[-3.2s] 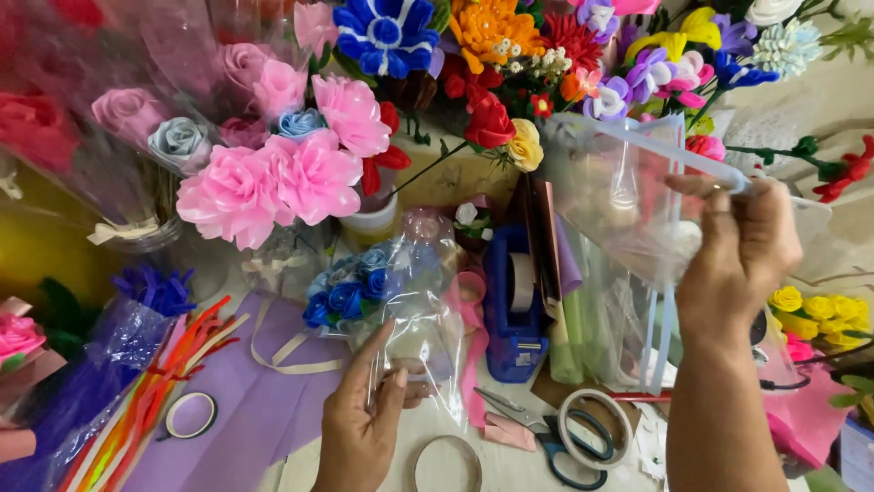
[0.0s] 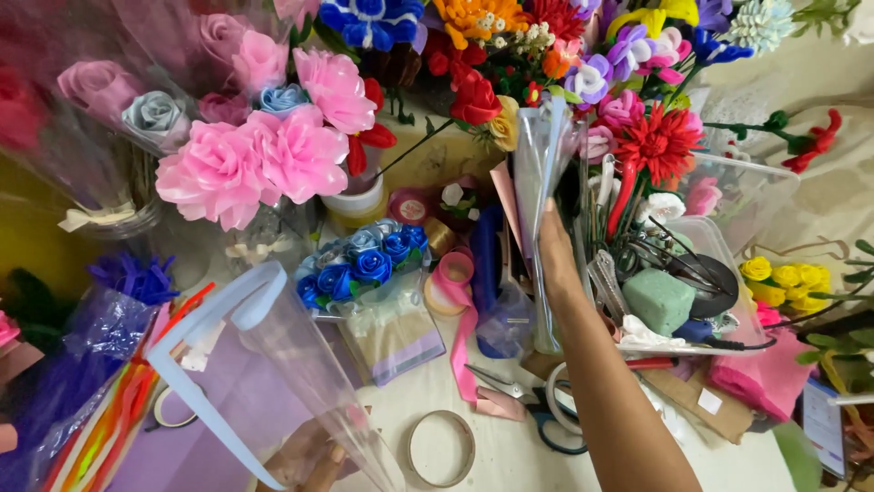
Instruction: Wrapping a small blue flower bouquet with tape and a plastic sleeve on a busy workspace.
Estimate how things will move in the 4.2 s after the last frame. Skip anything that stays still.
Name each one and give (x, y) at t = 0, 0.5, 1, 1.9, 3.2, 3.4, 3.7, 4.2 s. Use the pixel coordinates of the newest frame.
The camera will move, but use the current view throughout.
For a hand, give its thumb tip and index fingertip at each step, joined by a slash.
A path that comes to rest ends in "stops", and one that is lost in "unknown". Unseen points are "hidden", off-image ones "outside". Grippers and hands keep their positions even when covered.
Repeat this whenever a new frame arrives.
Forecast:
clear plastic sleeve with blue border: (280, 383) (319, 379) (358, 375) (488, 267) (590, 251) (563, 237) (528, 212) (526, 218)
folded bundle of blue-edged clear wrapping sheets: (544, 219) (535, 220) (536, 215) (541, 190) (535, 195) (534, 194) (577, 240) (577, 240)
right hand: (553, 201)/(547, 201) (533, 198)/(557, 206) (536, 191)/(549, 193) (534, 194)/(530, 230) (558, 216)/(551, 231) (607, 208)/(568, 223) (659, 232)/(578, 228) (695, 237)/(639, 224)

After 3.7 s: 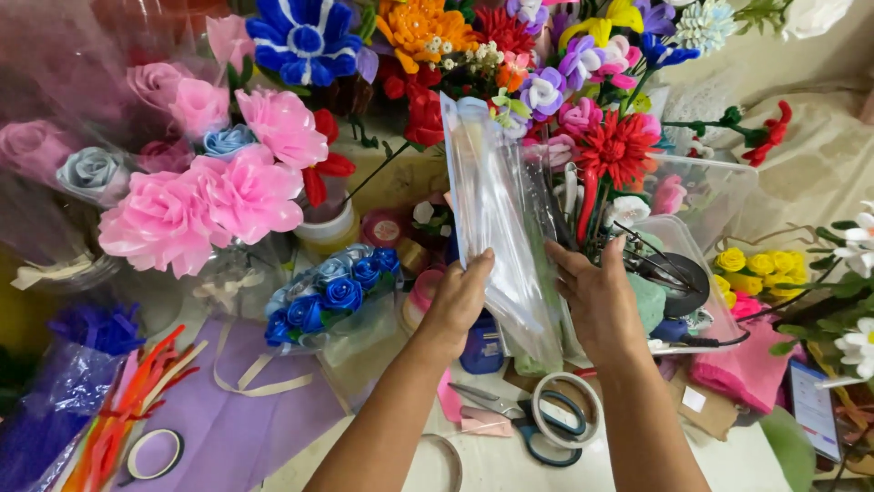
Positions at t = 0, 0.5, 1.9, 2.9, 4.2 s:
clear plastic sleeve with blue border: (494, 225) (491, 232) (507, 229) (426, 284) (384, 313)
clear dotted cellophane sheet: hidden (570, 227) (572, 193) (565, 151) (452, 304)
folded bundle of blue-edged clear wrapping sheets: (533, 246) (533, 246) (533, 246) (533, 246) (503, 241)
left hand: (503, 243)/(497, 257) (502, 248)/(499, 265) (511, 257)/(518, 273) (420, 332)/(339, 283) (404, 364)/(393, 348)
right hand: (620, 237)/(546, 237) (654, 239)/(603, 229) (593, 212)/(604, 211) (619, 202)/(604, 187) (538, 288)/(540, 242)

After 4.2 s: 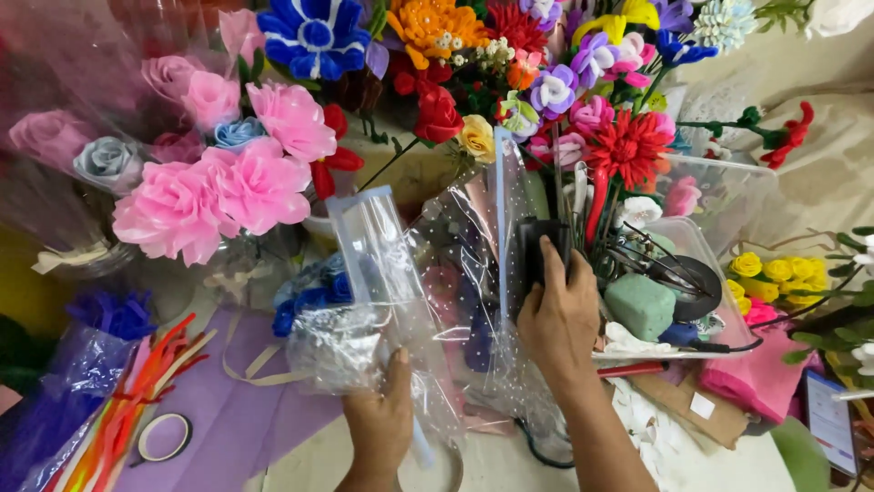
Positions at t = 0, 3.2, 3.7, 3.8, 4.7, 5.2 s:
clear plastic sleeve with blue border: (389, 307) hidden hidden hidden (177, 407) (189, 407)
clear dotted cellophane sheet: (457, 301) outside (234, 488) (272, 453) (675, 253) (537, 256)
folded bundle of blue-edged clear wrapping sheets: (511, 239) (548, 227) stops
folded pink, purple and brown wrapping papers: (481, 225) (481, 225) (481, 225) (481, 225) (481, 225) (519, 229)
right hand: (544, 287)/(548, 241) outside/(202, 488) outside/(229, 460) outside/(265, 466) (644, 297)/(640, 285) (546, 254)/(541, 249)

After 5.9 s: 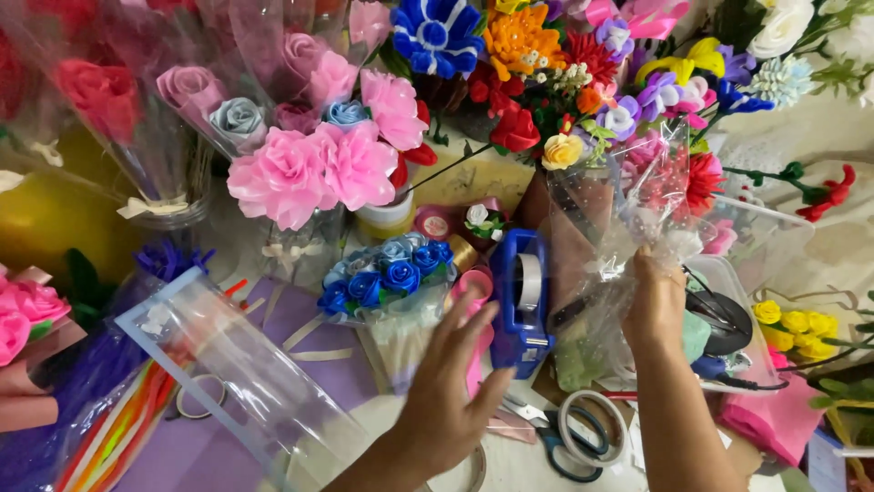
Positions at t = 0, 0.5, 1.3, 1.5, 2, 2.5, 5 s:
clear dotted cellophane sheet: (621, 225) (619, 212) (580, 206) (582, 208) (582, 191) (571, 194) (557, 232)
folded pink, purple and brown wrapping papers: (580, 246) (581, 219) (604, 241) (610, 244) (602, 246) (599, 247) (585, 248)
left hand: (508, 368)/(493, 302) (591, 231)/(568, 222) (553, 203)/(545, 214) (554, 204)/(552, 222) (560, 199)/(547, 201) (552, 180)/(540, 205) unknown
right hand: (640, 249)/(649, 246) (621, 245)/(619, 234) (564, 259)/(583, 231) (565, 238)/(588, 224) (550, 249)/(565, 237) (558, 250)/(568, 226) (503, 421)/(499, 391)

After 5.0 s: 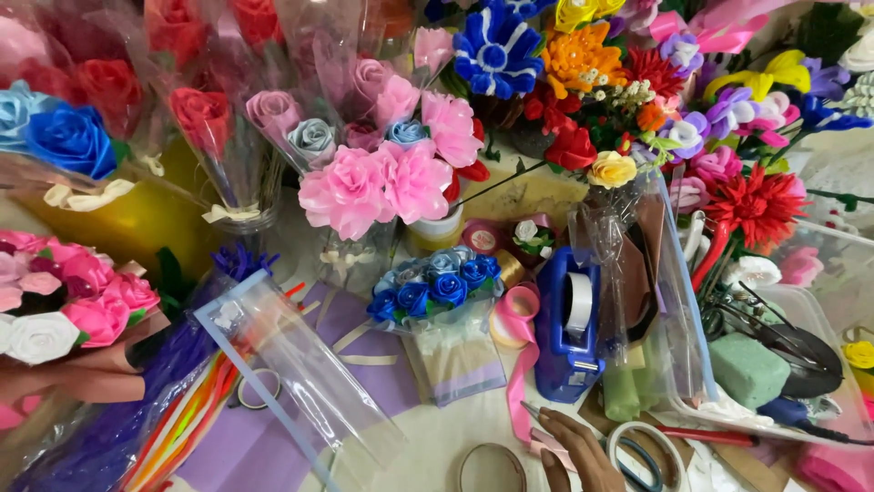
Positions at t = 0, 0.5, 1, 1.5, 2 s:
right hand: (543, 445)/(540, 413) (541, 446)/(535, 421) (563, 438)/(555, 414) (557, 415)/(550, 389) (505, 435)/(497, 407)

